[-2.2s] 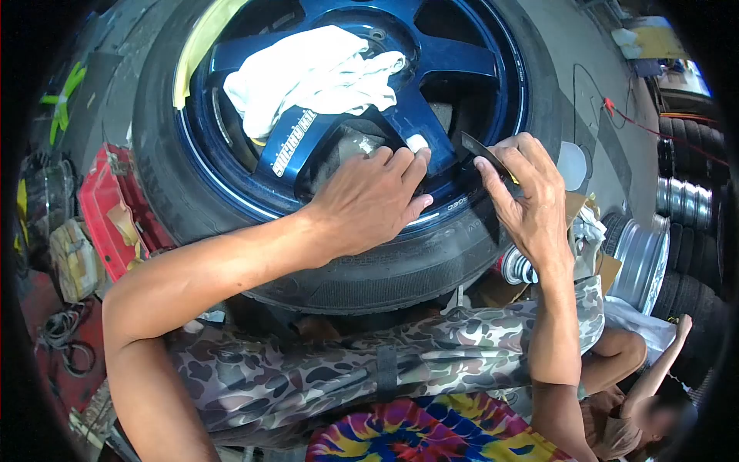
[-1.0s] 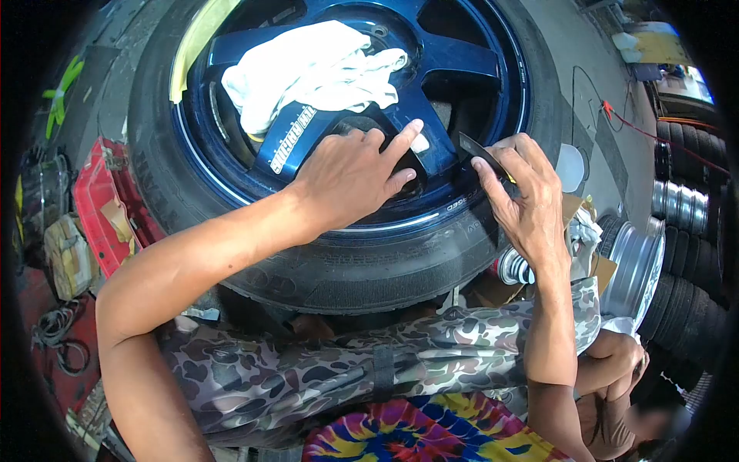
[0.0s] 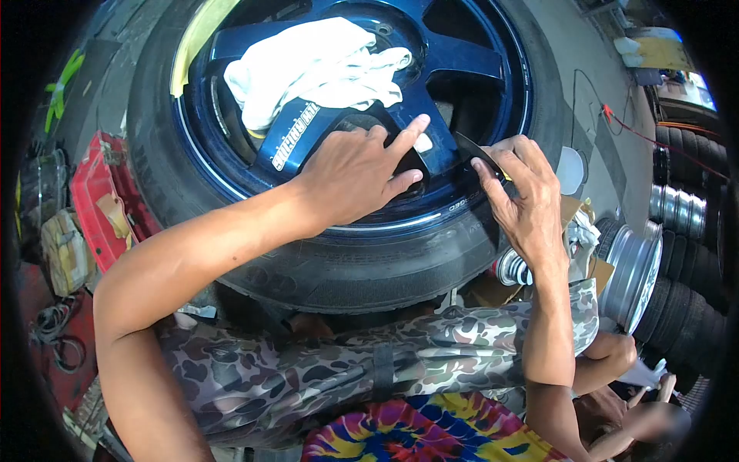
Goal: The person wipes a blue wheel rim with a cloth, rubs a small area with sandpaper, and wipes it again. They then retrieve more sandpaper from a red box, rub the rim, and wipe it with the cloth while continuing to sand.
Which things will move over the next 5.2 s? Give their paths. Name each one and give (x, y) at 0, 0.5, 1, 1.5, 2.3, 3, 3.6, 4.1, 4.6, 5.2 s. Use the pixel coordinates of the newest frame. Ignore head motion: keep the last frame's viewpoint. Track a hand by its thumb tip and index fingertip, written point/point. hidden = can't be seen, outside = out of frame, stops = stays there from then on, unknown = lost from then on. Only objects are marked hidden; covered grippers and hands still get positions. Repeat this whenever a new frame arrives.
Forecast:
white cloth: (312, 69) (312, 69) (312, 69) (312, 69) (338, 77) (410, 104) (355, 99) (291, 73) (297, 76) (298, 75)
black and yellow sandpaper: (479, 154) (473, 151) (470, 154) (469, 153) (631, 175) (564, 180) (614, 155) (609, 187) (500, 178) (472, 169)
left hand: (411, 176)/(421, 121) (413, 198)/(426, 142) (415, 208)/(430, 150) (414, 199)/(427, 142) (405, 107)/(413, 88) (430, 187)/(450, 159) (417, 163)/(433, 136) (402, 135)/(372, 67) (413, 135)/(379, 63) (417, 149)/(384, 64)
right hand: (480, 165)/(487, 155) (474, 161)/(473, 144) (470, 164)/(463, 140) (469, 162)/(463, 140) (627, 184)/(631, 174) (567, 179)/(572, 175) (612, 154)/(613, 169) (605, 182)/(598, 186) (488, 179)/(492, 170) (460, 175)/(453, 139)

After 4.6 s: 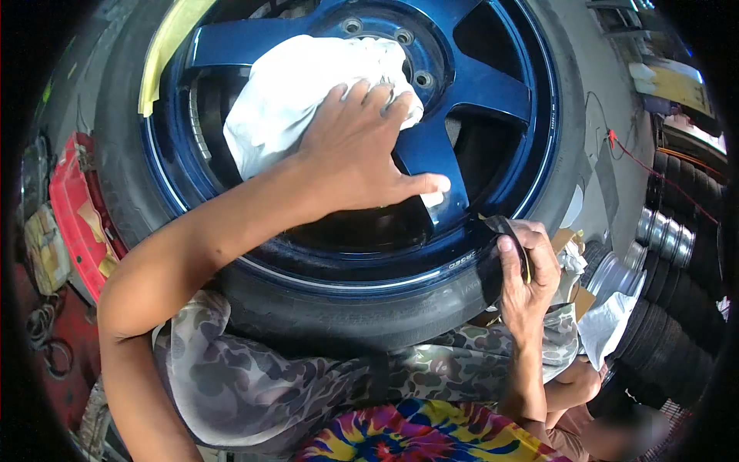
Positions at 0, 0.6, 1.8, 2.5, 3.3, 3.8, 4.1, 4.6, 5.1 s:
black and yellow sandpaper: (508, 239) (486, 230) (510, 225) (507, 222) (505, 216) (504, 218) (504, 219) stops
left hand: (431, 182)/(404, 92) (435, 201)/(411, 97) (430, 264)/(429, 172) (428, 251)/(433, 180) (419, 240)/(431, 180) (419, 252)/(433, 200) (414, 239)/(424, 176) (417, 253)/(448, 199) (421, 226)/(432, 159)
right hand: (497, 238)/(502, 231) (471, 230)/(474, 201) (501, 220)/(507, 200) (498, 219)/(505, 199) (494, 216)/(502, 195) stops

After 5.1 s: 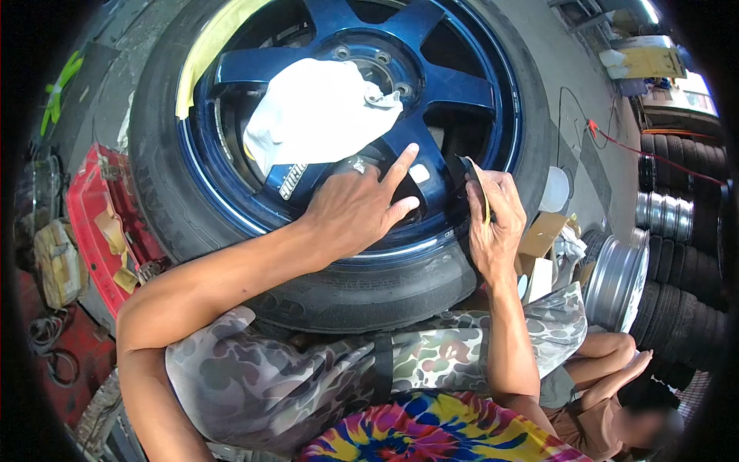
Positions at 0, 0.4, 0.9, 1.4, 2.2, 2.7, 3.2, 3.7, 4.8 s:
black and yellow sandpaper: (477, 187) (482, 184) (484, 191) (482, 190) (473, 191) (419, 198) (421, 198) (414, 192) (420, 188)
left hand: (409, 200)/(410, 144) (426, 237)/(432, 214) (416, 145)/(399, 184) (428, 173)/(403, 193) (423, 160)/(400, 190) (366, 86)/(352, 93) (322, 50)/(306, 49) (309, 41)/(278, 58) (321, 35)/(280, 59)
right hand: (466, 185)/(468, 158) (471, 185)/(473, 158) (471, 186)/(478, 159) (469, 185)/(476, 159) (465, 193)/(470, 160) (438, 211)/(422, 175) (439, 209)/(418, 172) (432, 209)/(416, 166) (439, 208)/(420, 169)

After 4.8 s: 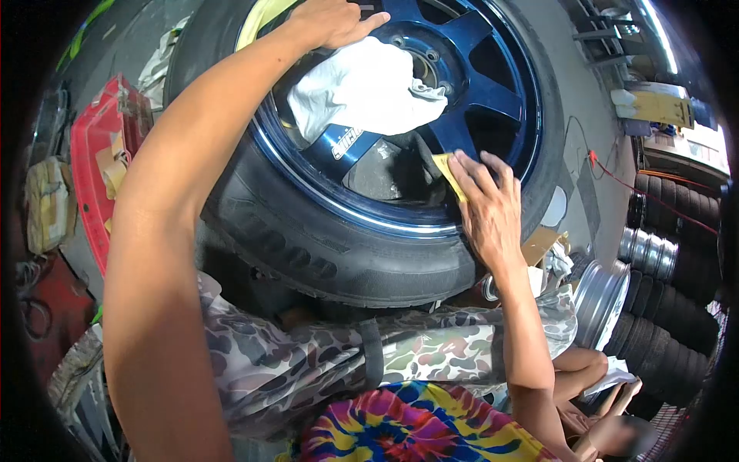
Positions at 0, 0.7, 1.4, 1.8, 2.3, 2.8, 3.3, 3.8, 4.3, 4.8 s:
black and yellow sandpaper: (450, 176) (445, 173) (453, 180) (442, 177) (442, 174) (441, 174) (446, 174) (454, 181) (457, 191) (453, 188)

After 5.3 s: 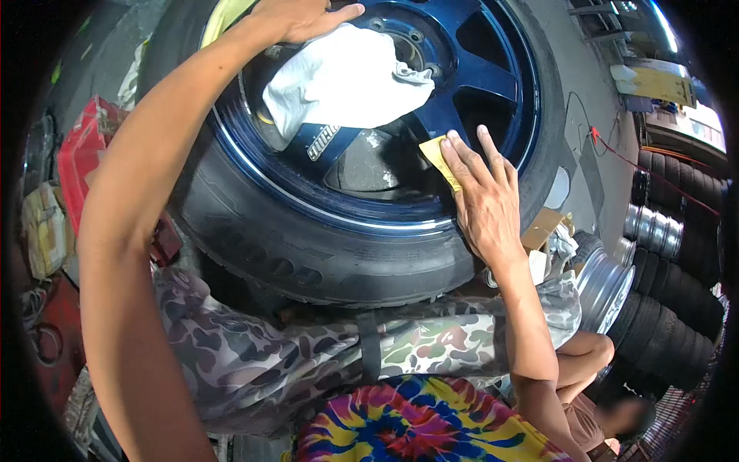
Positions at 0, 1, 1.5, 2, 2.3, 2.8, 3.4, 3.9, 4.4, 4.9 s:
white cloth: (345, 80) (345, 80) (345, 80) (366, 88) (362, 86) (360, 79) (358, 86) stops
black and yellow sandpaper: (440, 162) (443, 178) (437, 159) (444, 181) (446, 182) (436, 161) (434, 158) (434, 170) (443, 170) (462, 190)
left hand: (358, 10)/(300, 23) (355, 10)/(301, 21) (357, 11)/(302, 23) (377, 94)/(392, 55) (379, 86)/(376, 74) (414, 92)/(415, 82) (417, 118)/(431, 97) (418, 120)/(431, 100) (417, 124)/(432, 102) (425, 129)/(438, 107)
right hand: (459, 191)/(450, 149) (456, 195)/(447, 153) (457, 186)/(447, 143) (457, 195)/(450, 155) (459, 195)/(452, 155) (453, 185)/(449, 145) (453, 188)/(449, 148) (452, 196)/(445, 156) (457, 195)/(449, 156) (480, 210)/(474, 170)

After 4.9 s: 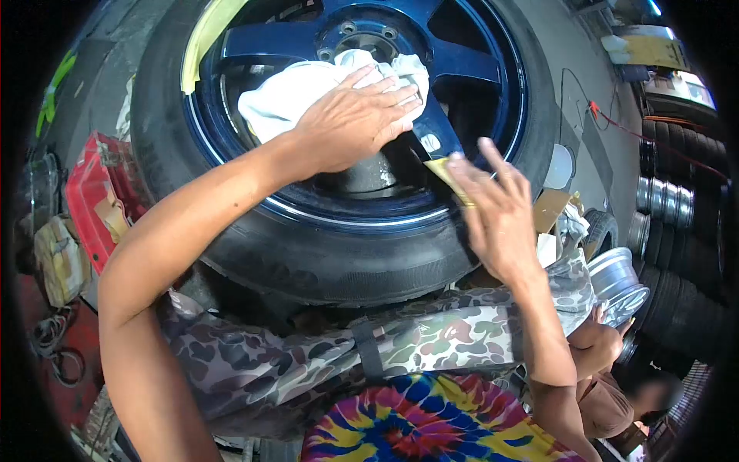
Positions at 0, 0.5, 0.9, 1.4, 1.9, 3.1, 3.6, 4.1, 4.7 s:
white cloth: (330, 94) (366, 96) (328, 76) (323, 74) (335, 72) stops
black and yellow sandpaper: (448, 179) (549, 153) (551, 161) (556, 170) (548, 159) (592, 194) (582, 192) (577, 190) (593, 202)
left hand: (402, 124)/(414, 99) (417, 165)/(435, 133) (414, 139)/(376, 78) (426, 135)/(388, 72) (439, 163)/(404, 80) (431, 199)/(447, 146) (426, 188)/(435, 129) (419, 172)/(430, 123) (433, 178)/(428, 159)
right hand: (470, 197)/(457, 158) (551, 168)/(542, 138) (551, 166)/(560, 161) (551, 172)/(562, 173) (533, 155)/(544, 154) (575, 200)/(598, 204) (568, 201)/(590, 200) (562, 200)/(584, 198) (582, 210)/(604, 210)

